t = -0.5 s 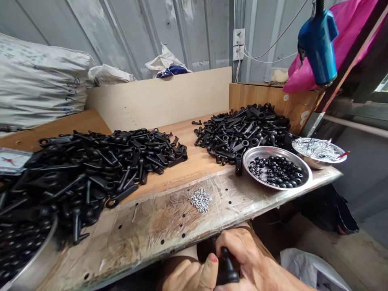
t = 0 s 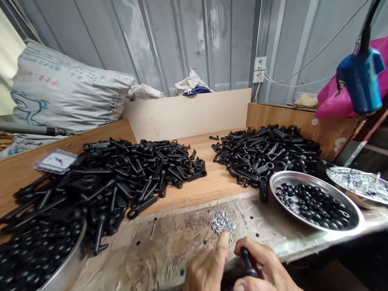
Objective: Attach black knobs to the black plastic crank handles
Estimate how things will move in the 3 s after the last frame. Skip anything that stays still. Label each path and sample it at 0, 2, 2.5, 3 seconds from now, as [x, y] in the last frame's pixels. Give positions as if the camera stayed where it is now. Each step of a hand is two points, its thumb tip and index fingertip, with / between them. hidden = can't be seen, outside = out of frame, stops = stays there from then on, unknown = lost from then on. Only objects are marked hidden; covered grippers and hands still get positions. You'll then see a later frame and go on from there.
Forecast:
black round knob: hidden hidden [279, 278] outside
right hand: [239, 289]/[239, 263] [294, 205]/[291, 212] [285, 281]/[268, 274] [272, 286]/[259, 289]

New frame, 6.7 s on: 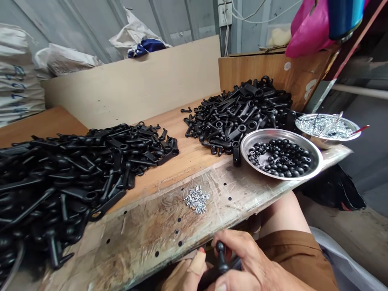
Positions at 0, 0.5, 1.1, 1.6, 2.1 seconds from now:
black plastic crank handle: [219, 268] [201, 250] hidden hidden hidden
black round knob: [219, 246] [210, 231] hidden hidden hidden
right hand: outside/[214, 260] [209, 274]/[203, 239] [203, 73]/[209, 57] [265, 155]/[257, 152] [266, 162]/[261, 165]

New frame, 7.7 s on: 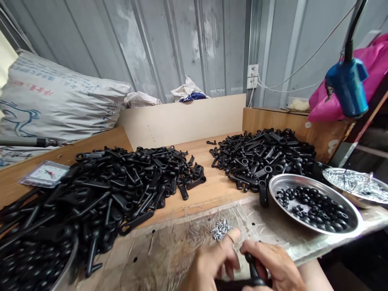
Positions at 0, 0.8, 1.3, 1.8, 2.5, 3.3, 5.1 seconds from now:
black plastic crank handle: [183, 191] [181, 196] [186, 199] [187, 198] outside [227, 286] hidden
black round knob: hidden hidden hidden hidden [256, 272] hidden outside
right hand: [244, 290]/[234, 262] [252, 132]/[255, 120] unknown

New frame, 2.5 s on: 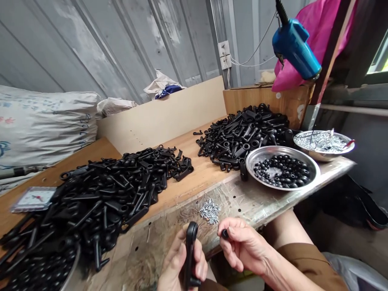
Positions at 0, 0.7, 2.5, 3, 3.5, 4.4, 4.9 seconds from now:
black plastic crank handle: [190, 255] [193, 249] hidden hidden outside outside outside
black round knob: [225, 234] hidden outside outside outside outside outside
right hand: [227, 231]/[219, 234] [209, 265]/[202, 262] outside outside outside outside/[227, 285] outside

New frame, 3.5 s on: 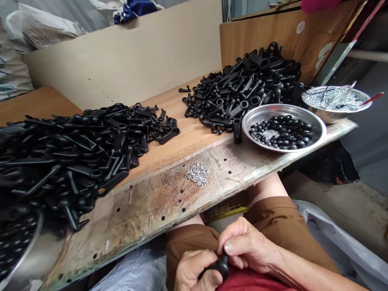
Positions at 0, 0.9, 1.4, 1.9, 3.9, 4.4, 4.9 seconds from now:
black plastic crank handle: [218, 268] [219, 266] [226, 269] [211, 239] hidden hidden hidden
black round knob: [226, 250] [217, 242] [223, 248] [214, 217] hidden hidden hidden
black plastic crank handle: hidden hidden hidden hidden [163, 258] [174, 255] [183, 252]
black round knob: hidden hidden hidden hidden [203, 211] [198, 226] [194, 226]
left hand: [221, 279]/outside [211, 273]/[212, 274] [215, 285]/[220, 280] [176, 211]/[175, 198] [153, 247]/[178, 245] unknown
right hand: [224, 249]/[219, 256] outside/[211, 234] [218, 265]/[217, 259] [208, 261]/[202, 227] [203, 204]/[196, 211] [199, 216]/[196, 230] [194, 217]/[192, 232]

